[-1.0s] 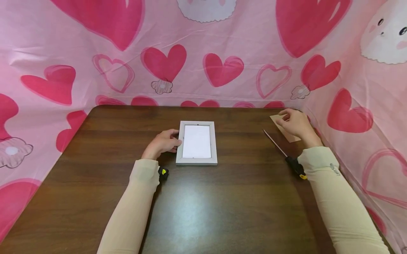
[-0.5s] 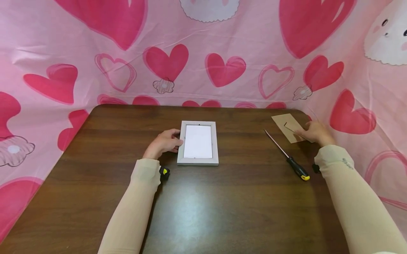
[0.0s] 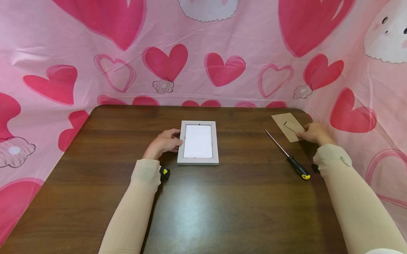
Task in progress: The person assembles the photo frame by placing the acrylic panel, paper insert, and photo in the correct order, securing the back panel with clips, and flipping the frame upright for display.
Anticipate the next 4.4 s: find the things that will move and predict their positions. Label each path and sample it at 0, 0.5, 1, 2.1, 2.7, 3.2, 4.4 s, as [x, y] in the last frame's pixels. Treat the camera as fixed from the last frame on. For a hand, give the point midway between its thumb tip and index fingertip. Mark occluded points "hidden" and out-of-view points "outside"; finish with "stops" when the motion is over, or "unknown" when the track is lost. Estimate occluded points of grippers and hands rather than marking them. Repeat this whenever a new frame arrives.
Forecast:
brown cardboard back panel with stand: [290, 127] [290, 127] [291, 126] [273, 106] [241, 110] [217, 121] [200, 137]
right hand: [306, 131] [305, 132] [305, 130] [285, 111] [251, 115] [228, 124] [210, 138]

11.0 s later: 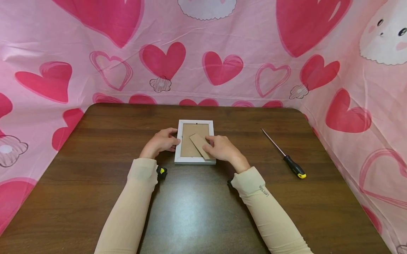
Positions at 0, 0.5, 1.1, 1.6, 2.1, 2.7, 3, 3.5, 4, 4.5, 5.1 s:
screwdriver with black and yellow handle: [284, 155] [284, 155] [284, 155] [284, 155] [284, 155] [282, 154] [278, 155] [254, 136] [231, 129] [225, 132] [223, 131]
right hand: [204, 141] [204, 141] [203, 142] [204, 142] [243, 137] [286, 156] [280, 158] [259, 139] [235, 132] [231, 134] [229, 133]

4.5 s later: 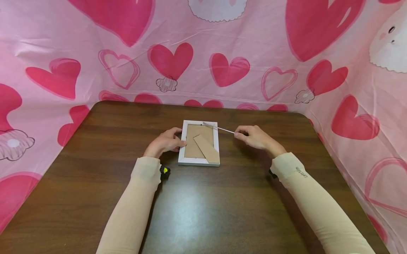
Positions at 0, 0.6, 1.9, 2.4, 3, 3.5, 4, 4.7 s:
screwdriver with black and yellow handle: [236, 133] [234, 133] hidden hidden [233, 133] [233, 130] [226, 118] [221, 110]

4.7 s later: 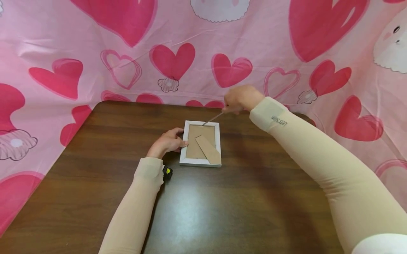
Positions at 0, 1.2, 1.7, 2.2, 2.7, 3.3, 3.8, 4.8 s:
screwdriver with black and yellow handle: [225, 112] [212, 112] [212, 121] [215, 124] [213, 134] [212, 143] stops
right hand: [233, 112] [215, 106] [220, 121] [223, 127] [216, 145] [215, 143] [216, 147] [217, 146]

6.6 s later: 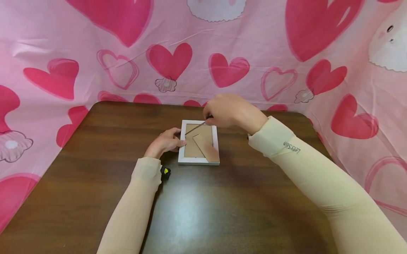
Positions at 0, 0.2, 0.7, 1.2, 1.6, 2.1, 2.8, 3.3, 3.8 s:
screwdriver with black and yellow handle: [207, 122] [201, 120] [190, 122] hidden hidden hidden hidden hidden hidden
right hand: [207, 123] [202, 123] [191, 115] [180, 113] [166, 110] stops

